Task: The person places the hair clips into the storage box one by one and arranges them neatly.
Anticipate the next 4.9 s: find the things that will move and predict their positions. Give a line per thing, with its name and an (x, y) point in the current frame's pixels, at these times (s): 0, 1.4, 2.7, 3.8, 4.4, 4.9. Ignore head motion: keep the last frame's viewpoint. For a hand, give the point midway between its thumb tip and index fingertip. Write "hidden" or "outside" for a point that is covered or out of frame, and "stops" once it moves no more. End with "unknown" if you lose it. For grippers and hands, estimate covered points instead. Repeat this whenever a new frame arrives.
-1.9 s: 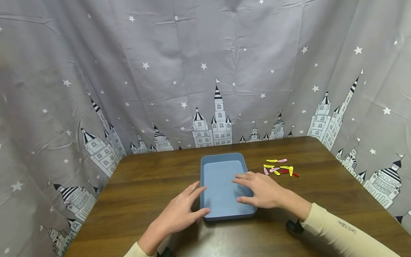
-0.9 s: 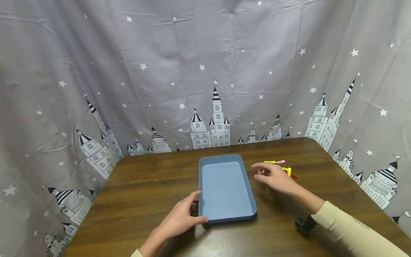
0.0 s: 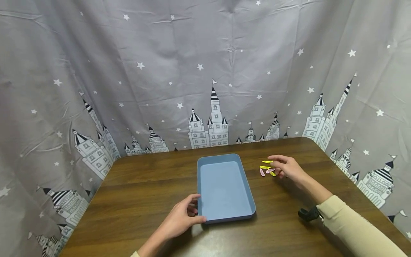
right hand: (262, 161) (278, 165) (280, 171) (286, 172) stops

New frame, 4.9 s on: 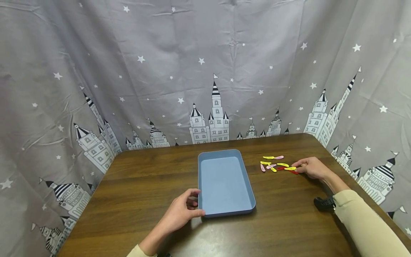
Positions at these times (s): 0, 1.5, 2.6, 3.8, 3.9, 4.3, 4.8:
yellow hair clip: (290, 168) (290, 168) (278, 158) (258, 149) (256, 149) (246, 148) (235, 147)
right hand: (286, 169) (285, 169) (273, 159) (254, 150) (252, 149) (242, 148) (230, 147)

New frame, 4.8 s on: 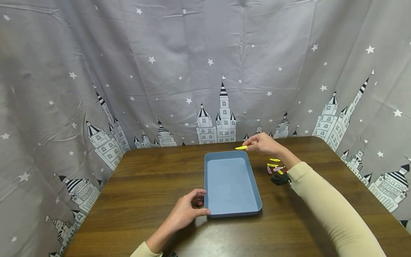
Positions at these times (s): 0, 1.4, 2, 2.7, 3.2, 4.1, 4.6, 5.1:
yellow hair clip: (241, 148) (224, 154) (218, 156) (215, 162) stops
right hand: (237, 148) (219, 153) (214, 156) (211, 162) stops

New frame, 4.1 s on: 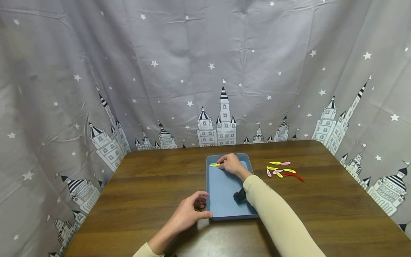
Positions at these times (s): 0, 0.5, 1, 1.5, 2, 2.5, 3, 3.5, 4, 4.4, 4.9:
right hand: (210, 165) (210, 164) (213, 162) (215, 160) (227, 157) (242, 158) (257, 159) (269, 161) (275, 164) (281, 166) (287, 171)

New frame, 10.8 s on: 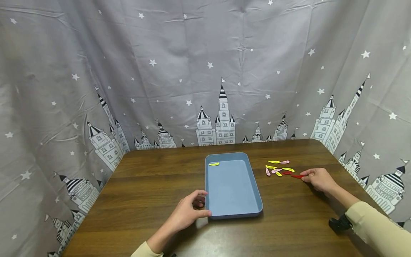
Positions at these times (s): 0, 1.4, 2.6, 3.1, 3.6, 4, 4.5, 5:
red hair clip: (297, 176) (288, 167) (271, 158) (262, 157) (254, 156) (245, 155) (233, 155) (225, 157)
right hand: (293, 177) (284, 168) (267, 160) (258, 158) (249, 157) (241, 156) (229, 156) (220, 157)

